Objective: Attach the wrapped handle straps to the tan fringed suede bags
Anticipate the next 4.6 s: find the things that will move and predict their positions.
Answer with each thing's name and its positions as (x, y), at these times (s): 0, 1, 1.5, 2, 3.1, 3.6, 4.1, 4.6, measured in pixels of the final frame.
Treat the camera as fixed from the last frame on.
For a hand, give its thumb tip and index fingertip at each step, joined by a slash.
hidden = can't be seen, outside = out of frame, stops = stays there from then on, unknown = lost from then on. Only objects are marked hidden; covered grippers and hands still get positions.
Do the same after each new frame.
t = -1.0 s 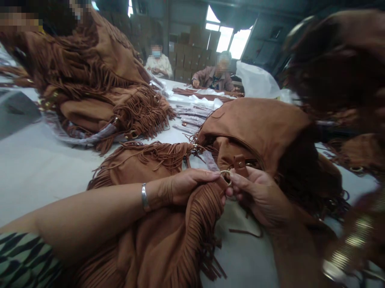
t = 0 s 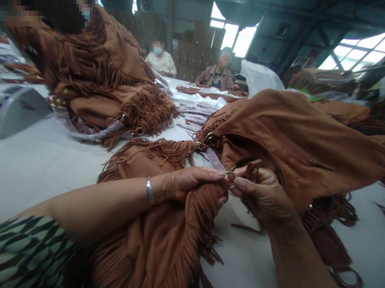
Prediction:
plastic-wrapped handle strap: (215, 160) (235, 185) (236, 176) (235, 175) (230, 173) (235, 173) (239, 173) (233, 172)
left hand: (224, 172)/(233, 188) (227, 163)/(227, 188) (235, 176)/(226, 189) (235, 176)/(224, 189) (236, 175)/(227, 194) (234, 170)/(226, 192) (233, 174)/(226, 194) (234, 174)/(225, 193)
right hand: (234, 179)/(234, 175) (242, 182)/(247, 195) (237, 199)/(248, 208) (237, 197)/(248, 208) (232, 195)/(242, 203) (235, 191)/(241, 198) stops

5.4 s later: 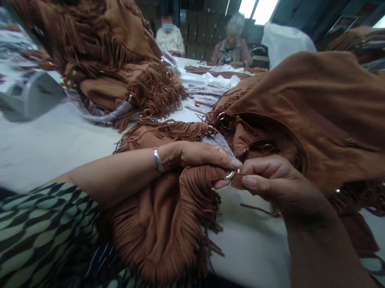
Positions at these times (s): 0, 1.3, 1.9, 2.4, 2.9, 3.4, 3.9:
tan fringed suede bag: (164, 196) (168, 206) (165, 198) (163, 199) (162, 193) (164, 194) (164, 197)
plastic-wrapped handle strap: (226, 149) (244, 177) (221, 148) (223, 146) (224, 148) (225, 146) (226, 150)
left hand: (253, 169)/(226, 181) (251, 179)/(230, 172) (229, 186)/(228, 183) (248, 170)/(228, 168) (236, 178)/(224, 174) (236, 176)/(226, 171) (234, 197)/(232, 187)
right hand: (240, 176)/(245, 189) (257, 156)/(270, 170) (247, 161)/(258, 175) (244, 143)/(251, 164) (235, 151)/(248, 171) (240, 149)/(250, 172) (237, 150)/(249, 172)

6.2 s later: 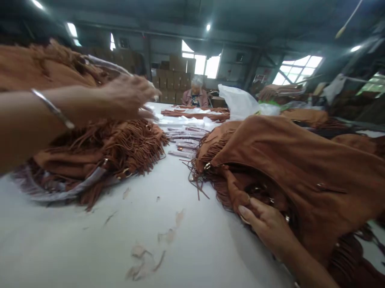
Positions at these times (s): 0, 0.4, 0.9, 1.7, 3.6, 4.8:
tan fringed suede bag: (298, 172) (311, 170) (331, 166) hidden outside outside
plastic-wrapped handle strap: hidden hidden hidden hidden (217, 225) (243, 242)
left hand: (159, 106)/(156, 92) (220, 168)/(211, 160) (244, 170)/(231, 161) (240, 71)/(202, 86) unknown
right hand: (240, 205)/(243, 214) (237, 211)/(240, 216) (313, 198)/(323, 177) unknown

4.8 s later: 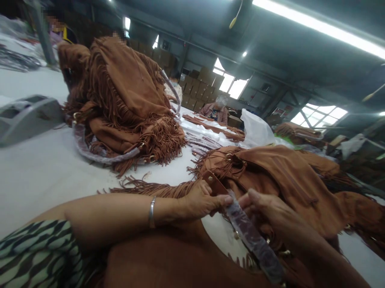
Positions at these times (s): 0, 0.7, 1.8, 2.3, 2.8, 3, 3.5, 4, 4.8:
tan fringed suede bag: (165, 260) (165, 260) (179, 263) outside (184, 273) (182, 268) (184, 279) (182, 283) (184, 278)
plastic-wrapped handle strap: (251, 236) (246, 249) (249, 233) (254, 245) (243, 237) (237, 235) (241, 237) (235, 234) (235, 240)
left hand: (237, 199)/(224, 206) (234, 214)/(226, 214) (223, 186)/(215, 187) (224, 199)/(217, 194) (220, 198)/(215, 194) (218, 197)/(216, 191) (219, 200)/(222, 185) (216, 202)/(215, 189) (218, 204)/(220, 192)
right hand: (244, 189)/(239, 208) (238, 179)/(237, 189) (229, 188)/(229, 189) (239, 189)/(235, 191) (227, 186)/(226, 193) (220, 191)/(221, 194) (220, 191)/(223, 198) (220, 188)/(222, 195) (222, 188)/(224, 199)

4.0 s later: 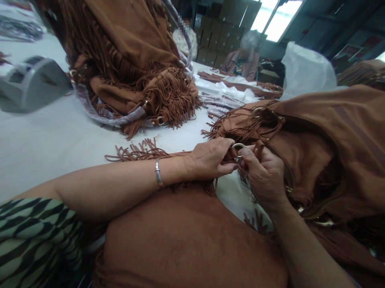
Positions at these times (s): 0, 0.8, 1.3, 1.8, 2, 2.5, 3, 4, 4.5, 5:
tan fringed suede bag: (186, 240) (185, 240) (187, 241) (190, 248) (187, 241) (187, 246) (189, 246) (187, 243) (183, 248) (184, 245)
plastic-wrapped handle strap: (260, 200) (259, 206) (263, 209) (262, 209) (259, 207) (263, 211) (258, 213) (258, 213) (251, 218) (279, 223)
left hand: (236, 164)/(236, 151) (238, 166)/(242, 153) (233, 167)/(234, 159) (233, 168)/(234, 160) (235, 170)/(227, 158) (226, 174)/(228, 166) (225, 178)/(229, 169) (224, 177)/(228, 170) (225, 177)/(229, 168) (219, 181)/(227, 177)
right hand: (243, 147)/(245, 156) (246, 147)/(247, 160) (240, 148)/(246, 161) (239, 148)/(246, 161) (241, 146)/(244, 157) (237, 154)/(246, 166) (235, 160)/(247, 172) (240, 162)/(247, 178) (238, 158)/(242, 170) (229, 170)/(244, 184)

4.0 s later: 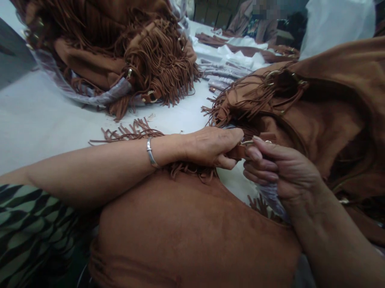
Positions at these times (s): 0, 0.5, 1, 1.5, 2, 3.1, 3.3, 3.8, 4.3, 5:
tan fringed suede bag: (189, 228) (186, 232) (186, 230) (184, 229) (184, 232) (187, 228) (182, 230) (184, 228) (196, 242) (199, 244)
plastic-wrapped handle strap: (272, 198) (263, 204) (301, 212) (268, 216) (259, 218) (266, 215) (263, 217) (268, 211) (284, 224) (282, 226)
left hand: (230, 159)/(235, 151) (230, 159)/(236, 148) (224, 163)/(233, 158) (227, 156)/(234, 146) (225, 155)/(234, 148) (226, 151)/(236, 142) (227, 152)/(238, 143) (237, 163)/(239, 145) (243, 167)/(240, 156) (255, 171)/(241, 153)
right hand: (252, 140)/(260, 158) (249, 136)/(253, 150) (238, 151)/(255, 167) (243, 130)/(254, 150) (244, 143)/(252, 165) (250, 147)/(251, 164) (255, 150)/(254, 169) (258, 144)/(258, 160) (253, 150)/(260, 162) (260, 149)/(263, 161)

